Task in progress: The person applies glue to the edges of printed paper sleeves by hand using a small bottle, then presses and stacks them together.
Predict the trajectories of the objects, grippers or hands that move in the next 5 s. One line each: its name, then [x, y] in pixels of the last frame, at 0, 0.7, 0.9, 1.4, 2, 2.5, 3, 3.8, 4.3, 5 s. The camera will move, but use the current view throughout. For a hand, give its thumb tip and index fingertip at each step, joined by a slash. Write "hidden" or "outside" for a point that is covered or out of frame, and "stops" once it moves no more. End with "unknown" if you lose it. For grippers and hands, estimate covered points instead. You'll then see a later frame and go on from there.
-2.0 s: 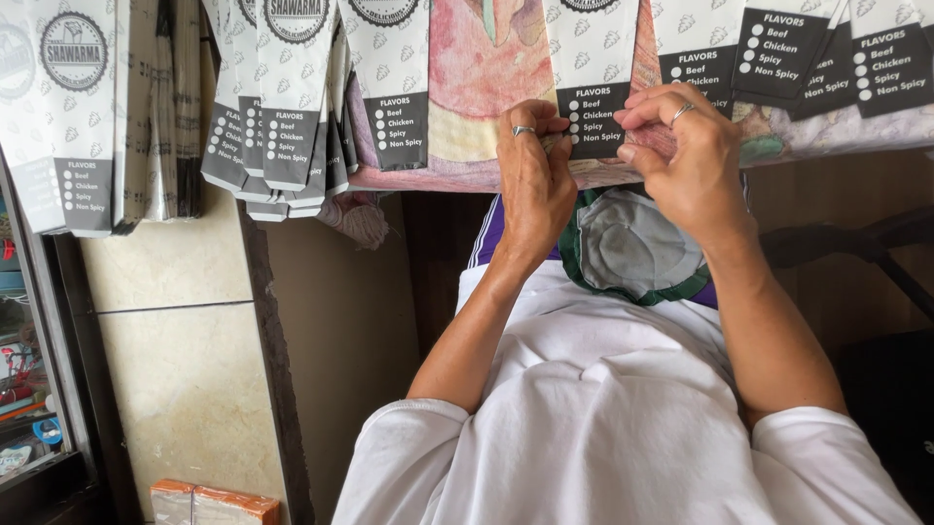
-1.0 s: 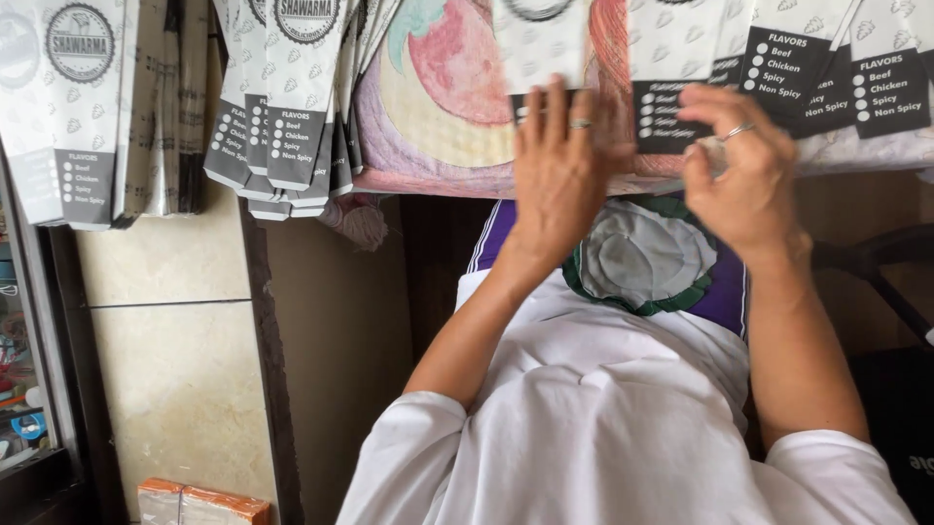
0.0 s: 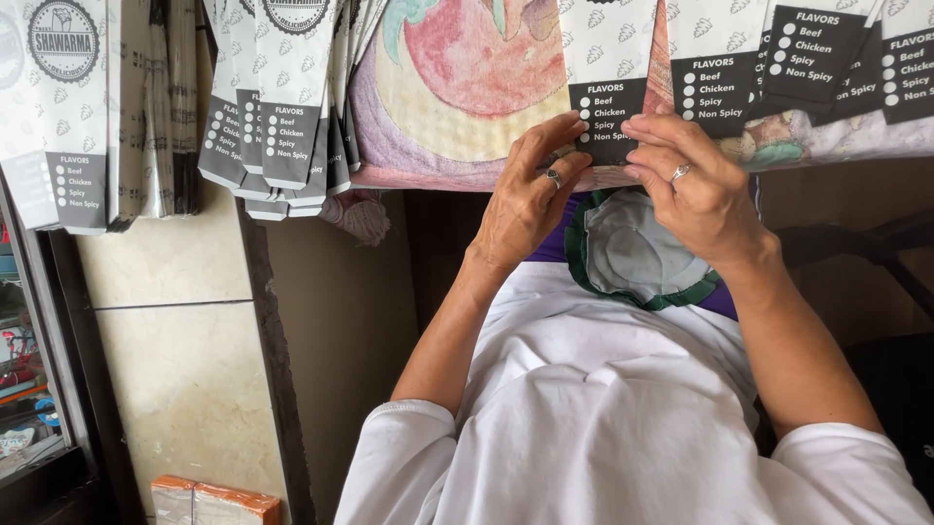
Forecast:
printed shawarma paper sleeve: [607, 61] [607, 58] [607, 58] [609, 55] [606, 42] [605, 41] outside outside stops
bunch of printed shawarma paper sleeves: [835, 44] [835, 44] [835, 44] [835, 44] [835, 44] [835, 44] [835, 44] outside outside outside
gray cloth with green trim: [639, 248] [639, 248] [639, 248] [639, 248] [639, 248] [639, 248] [639, 248] [639, 248] [667, 247] [662, 249]
left hand: [582, 165]/[591, 157] [585, 148]/[569, 149] [581, 151]/[581, 127] [583, 143]/[551, 103] [630, 140]/[574, 103] [575, 142]/[563, 105] [579, 117]/[577, 97] [699, 21]/outside [653, 262]/[663, 237] [630, 252]/[647, 247]
right hand: [623, 158]/[627, 156] [634, 142]/[651, 144] [613, 141]/[638, 128] [640, 137]/[640, 130] [640, 134]/[641, 130] [600, 147]/[642, 130] [760, 35]/outside [872, 46]/outside [680, 251]/[685, 241] [698, 258]/[708, 241]

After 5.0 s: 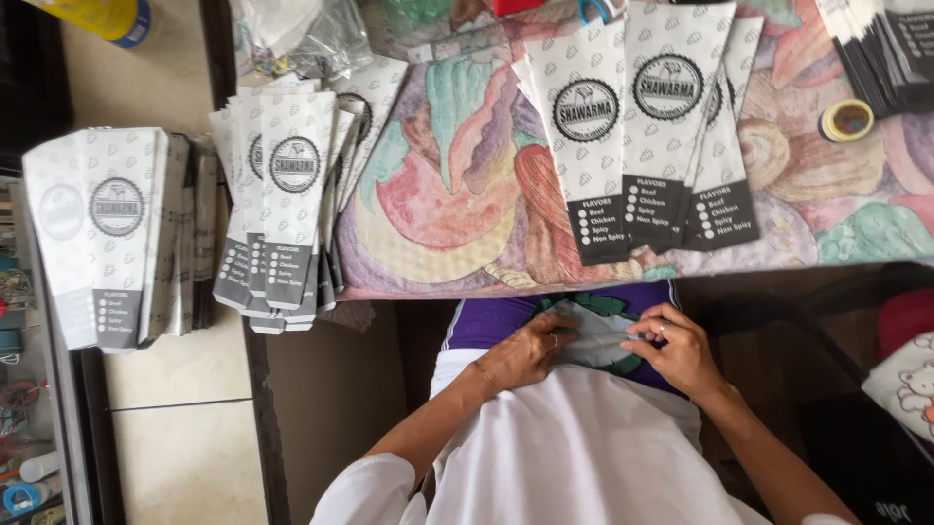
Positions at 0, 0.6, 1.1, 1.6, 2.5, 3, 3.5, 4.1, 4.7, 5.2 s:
printed shawarma paper sleeve: [590, 140] [590, 140] [590, 140] [609, 136] hidden hidden hidden hidden hidden hidden
bunch of printed shawarma paper sleeves: [657, 131] [657, 131] [657, 131] [645, 130] [654, 137] [652, 120] [522, 124] [554, 151] [596, 187] [605, 177]
left hand: [564, 344]/[578, 339] [570, 333]/[565, 336] [601, 331]/[573, 335] [607, 163]/[576, 136] [610, 163]/[584, 137] [580, 156]/[565, 139] [515, 149]/[550, 120] [525, 157]/[520, 118] [498, 196]/[469, 151] [516, 193]/[490, 148]
right hand: [624, 344]/[629, 331] [630, 337]/[634, 330] [705, 263]/[704, 251] [641, 164]/[688, 108] [647, 164]/[676, 103] [658, 159]/[684, 54] [618, 151]/[593, 134] [625, 237]/[696, 141] [676, 200]/[717, 144] [797, 182]/[775, 138]

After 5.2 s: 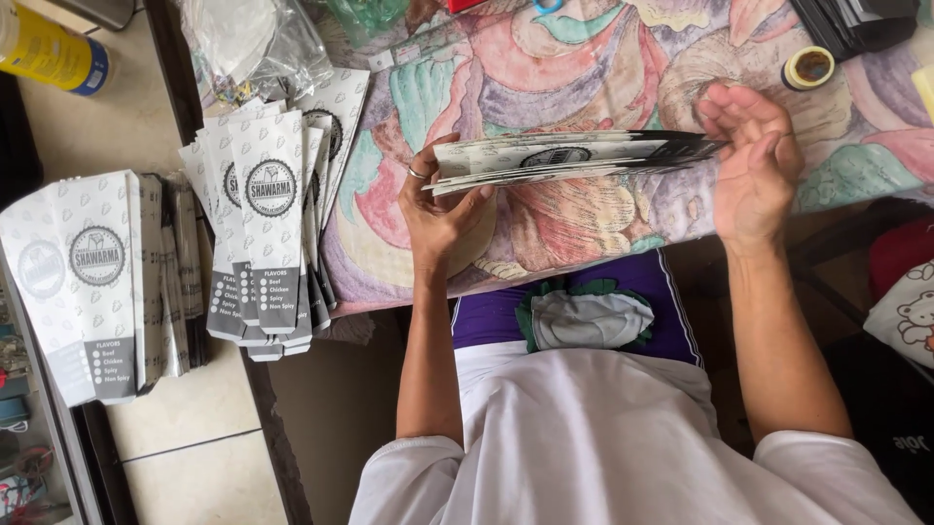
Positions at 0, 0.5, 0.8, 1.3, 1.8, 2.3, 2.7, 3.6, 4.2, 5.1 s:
bunch of printed shawarma paper sleeves: [576, 157] [572, 155] [571, 163] [571, 166] [571, 167] [568, 168] [561, 168] [586, 208] [712, 390] [683, 363]
left hand: [489, 185]/[456, 144] [497, 183]/[466, 146] [503, 188]/[466, 148] [491, 188]/[469, 146] [489, 186]/[469, 147] [495, 186]/[465, 150] [488, 186]/[470, 157] [505, 220]/[469, 171] [767, 414]/[728, 396] [685, 361]/[622, 377]
right hand: [761, 135]/[734, 95] [734, 134]/[730, 127] [692, 152]/[702, 146] [690, 154]/[697, 146] [698, 145]/[702, 136] [695, 139]/[698, 137] [664, 169]/[673, 144] [713, 201]/[735, 178] [731, 377]/[735, 357] [699, 346]/[708, 333]

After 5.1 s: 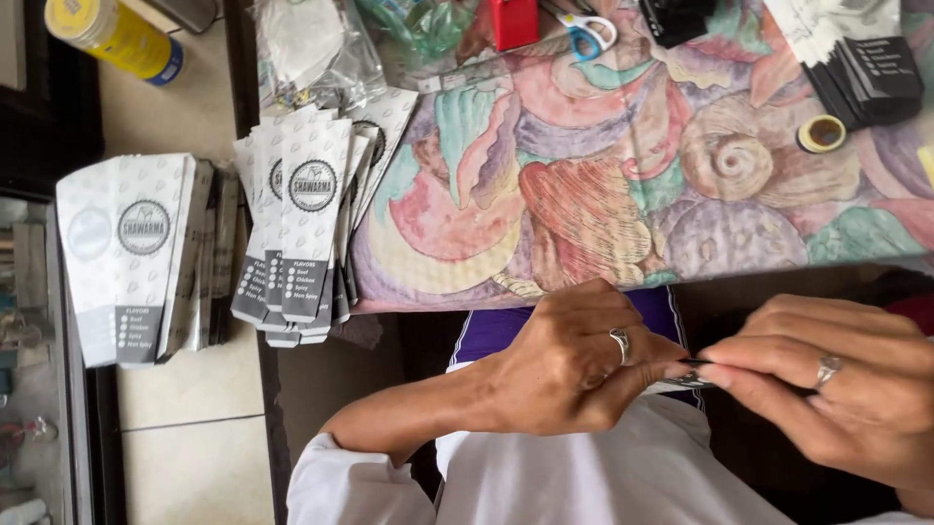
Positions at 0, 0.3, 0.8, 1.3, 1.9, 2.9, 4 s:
bunch of printed shawarma paper sleeves: [683, 373] [660, 342] [641, 360] [631, 327] [580, 228] hidden outside
printed shawarma paper sleeve: hidden hidden hidden hidden [306, 209] [298, 205] [450, 178]
left hand: [685, 366]/[626, 380] [677, 331]/[675, 323] [653, 344]/[665, 319] [652, 310]/[651, 288] [508, 238]/[499, 199] [306, 234]/[278, 205] [487, 229]/[460, 200]
right hand: [698, 362]/[707, 350] [678, 352]/[688, 296] [704, 343]/[707, 325] [674, 341]/[674, 248] [668, 240]/[679, 214] unknown

